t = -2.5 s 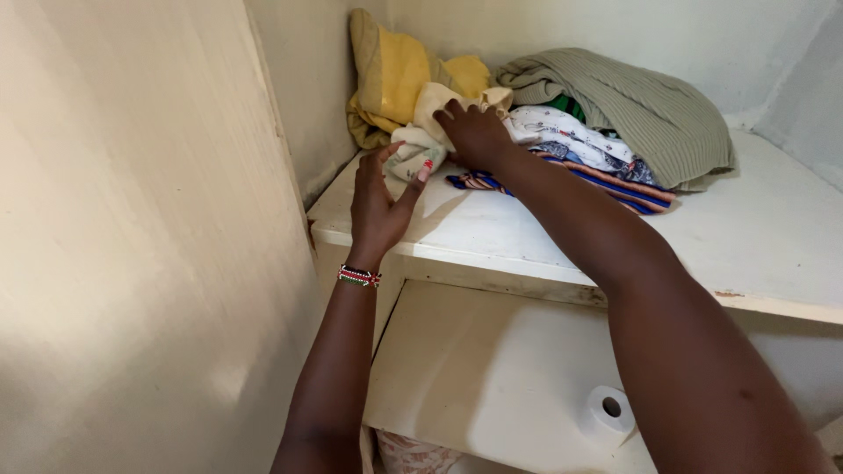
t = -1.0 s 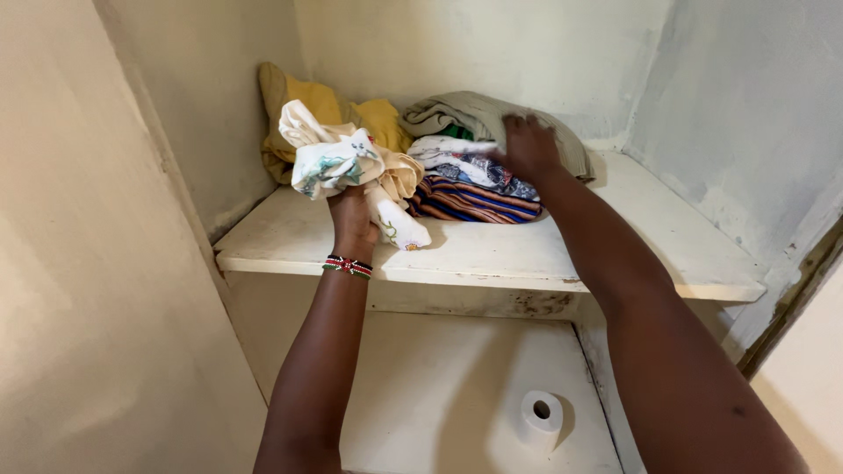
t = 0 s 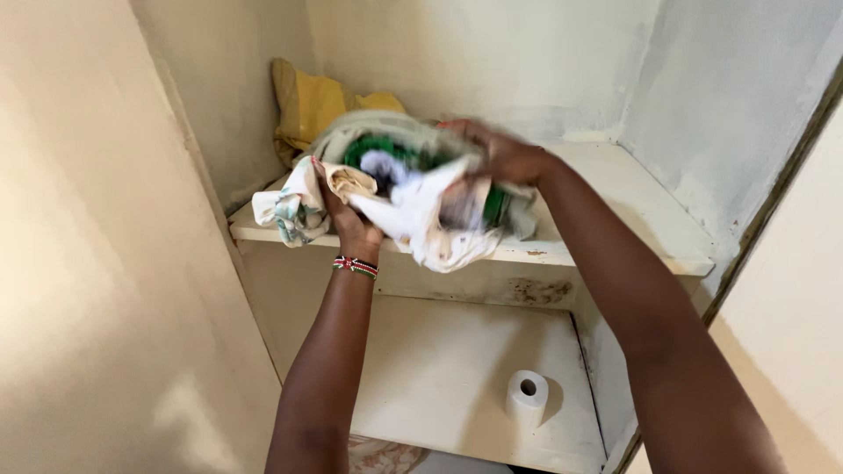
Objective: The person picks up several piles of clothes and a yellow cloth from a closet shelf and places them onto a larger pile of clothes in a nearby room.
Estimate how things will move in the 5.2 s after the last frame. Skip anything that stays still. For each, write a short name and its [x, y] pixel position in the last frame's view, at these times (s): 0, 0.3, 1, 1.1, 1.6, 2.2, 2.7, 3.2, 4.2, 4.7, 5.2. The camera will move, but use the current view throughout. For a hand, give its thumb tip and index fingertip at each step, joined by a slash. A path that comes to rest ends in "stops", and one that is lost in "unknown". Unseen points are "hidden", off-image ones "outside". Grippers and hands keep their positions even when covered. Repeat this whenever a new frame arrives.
white floral and cream cloth bundle: [308, 204] [326, 219] [148, 385] [113, 415] outside hidden hidden hidden hidden hidden hidden
clothes pile with gray-green ribbed sweater: [419, 178] [419, 197] [257, 381] [208, 437] outside hidden hidden hidden hidden hidden hidden
left hand: [320, 170]/[346, 161] [332, 195]/[359, 173] [174, 330]/[239, 246] [146, 354]/[213, 267] outside/[93, 383] outside unknown
right hand: [458, 181]/[447, 132] [446, 152]/[451, 140] [241, 406]/[231, 259] [218, 440]/[212, 289] outside/[75, 454] outside unknown

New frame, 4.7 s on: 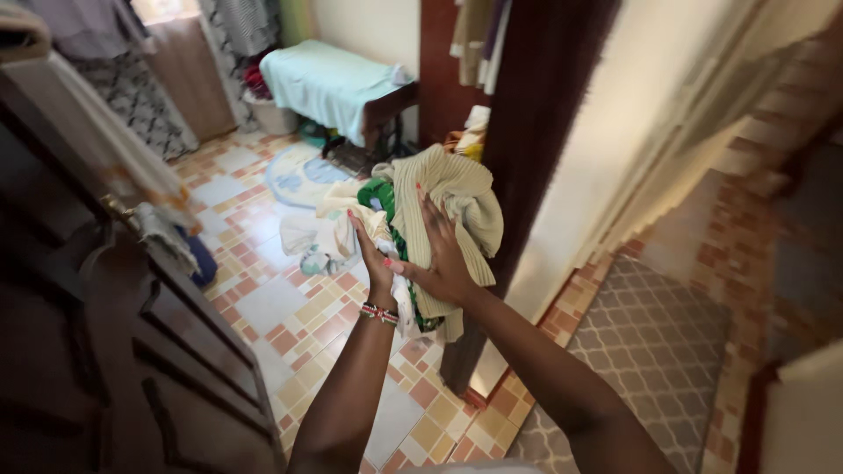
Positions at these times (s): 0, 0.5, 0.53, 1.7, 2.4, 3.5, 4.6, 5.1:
white floral and cream cloth bundle: [323, 234] [298, 170] [298, 161] [490, 114] [530, 89] [517, 23] hidden hidden
clothes pile with gray-green ribbed sweater: [435, 221] [384, 142] [383, 135] [459, 24] outside outside hidden hidden
left hand: [372, 233]/[353, 213] [345, 177]/[318, 151] [346, 171]/[321, 146] [495, 142]/[502, 132] [526, 125]/[550, 99] [494, 138]/[514, 120] [525, 458]/outside outside
right hand: [393, 268]/[421, 197] [344, 183]/[370, 121] [344, 176]/[371, 116] [496, 125]/[526, 121] [537, 147]/[556, 157] [497, 155]/[516, 143] outside outside

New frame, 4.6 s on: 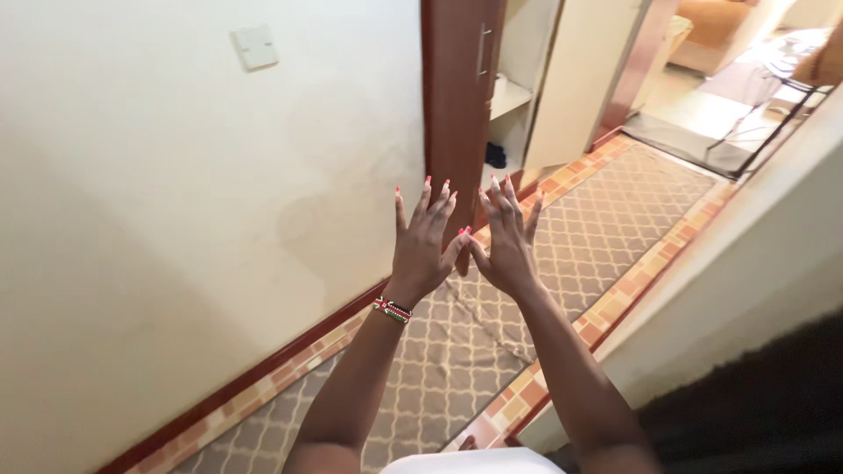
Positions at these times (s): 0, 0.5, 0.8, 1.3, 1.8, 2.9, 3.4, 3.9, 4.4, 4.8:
left hand: [468, 235]/[451, 192] [512, 139]/[511, 106] [552, 111]/[557, 87] [620, 75]/[619, 51] [590, 28]/[581, 7] outside outside outside outside outside
right hand: [464, 238]/[482, 192] [515, 146]/[544, 113] [551, 123]/[585, 96] [617, 94]/[646, 66] [579, 48]/[594, 17] outside outside outside outside outside

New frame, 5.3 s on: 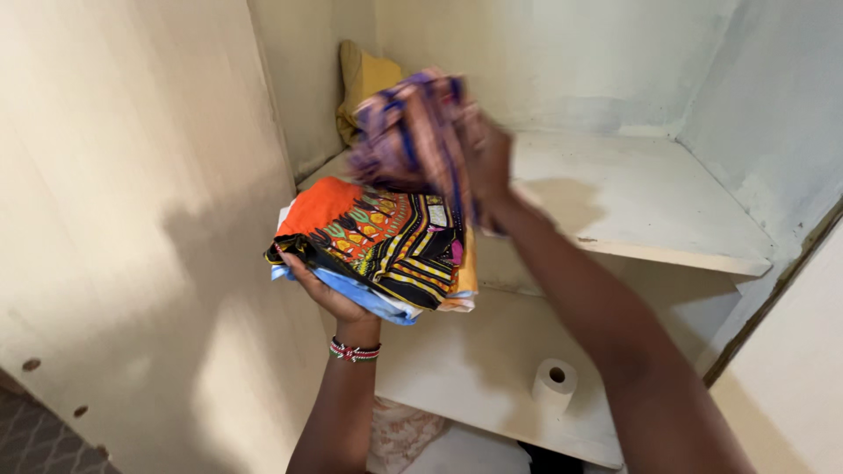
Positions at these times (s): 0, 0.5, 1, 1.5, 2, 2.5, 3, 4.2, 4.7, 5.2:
folded stack with orange patterned garment: [375, 248] [264, 307] outside outside outside outside outside hidden hidden outside
blue-orange striped and white-gold clothes stack: [421, 142] [336, 345] outside outside outside outside outside hidden hidden outside
left hand: [285, 256]/[301, 213] [290, 339]/[311, 300] outside/[126, 473] outside outside outside unknown
right hand: [465, 114]/[454, 131] [314, 345]/[291, 306] outside/[122, 458] outside outside outside unknown

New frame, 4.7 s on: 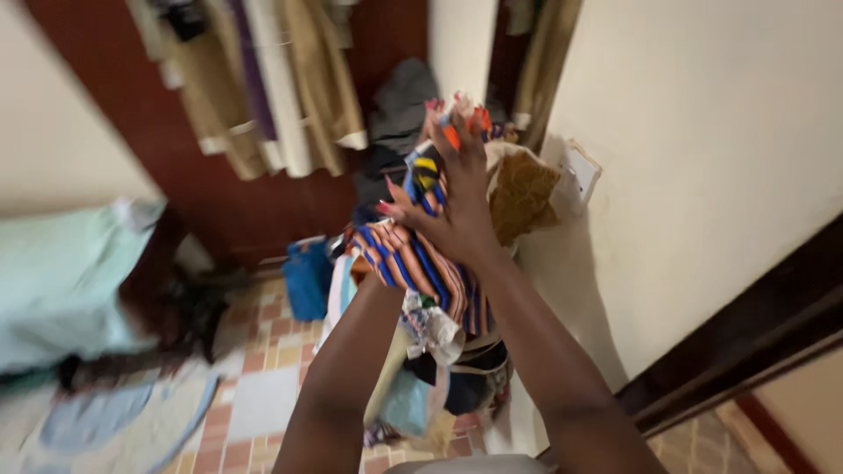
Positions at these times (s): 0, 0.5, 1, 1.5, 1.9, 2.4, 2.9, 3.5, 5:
folded stack with orange patterned garment: [441, 147] [414, 139] [391, 113] [392, 106] [392, 106] hidden hidden hidden hidden
blue-orange striped and white-gold clothes stack: [441, 257] [423, 201] [395, 178] [396, 160] [403, 161] [403, 161] hidden hidden hidden
left hand: [430, 181]/[429, 151] [388, 140]/[405, 136] [380, 129]/[393, 105] [408, 164]/[421, 137] [465, 212]/[488, 173] [646, 379]/[704, 347] outside unknown
right hand: [391, 206]/[436, 121] [393, 159]/[420, 139] [397, 158]/[416, 140] [407, 186]/[435, 155] [461, 231]/[497, 189] [631, 386]/[717, 366] outside unknown

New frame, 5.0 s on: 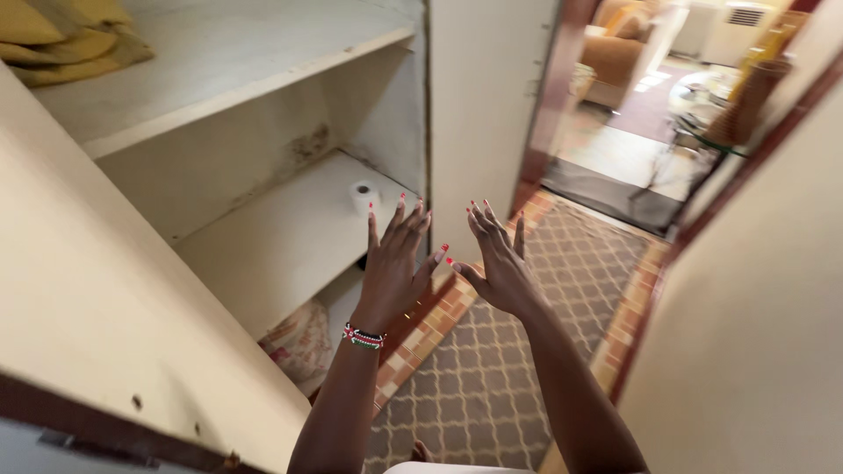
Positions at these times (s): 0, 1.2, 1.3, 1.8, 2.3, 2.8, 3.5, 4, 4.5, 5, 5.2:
yellow cloth: [66, 39] [66, 39] [66, 39] outside outside outside [80, 9] [156, 164] [262, 272] [311, 334] [325, 358]
left hand: [442, 252]/[427, 212] [134, 16]/outside [136, 27]/[57, 0] [152, 26]/[77, 9] [154, 33]/[75, 20] [166, 30]/[89, 15] [160, 65]/[43, 44] [235, 168]/[158, 172] [313, 272]/[261, 282] [355, 337]/[296, 359] [367, 364]/[305, 390]
right hand: [454, 264]/[472, 210] [125, 28]/outside [103, 33]/outside [28, 25]/outside [51, 44]/outside [52, 20]/outside outside [220, 154]/[196, 131] [299, 248]/[288, 233] [349, 292]/[328, 285] [356, 311]/[341, 309]

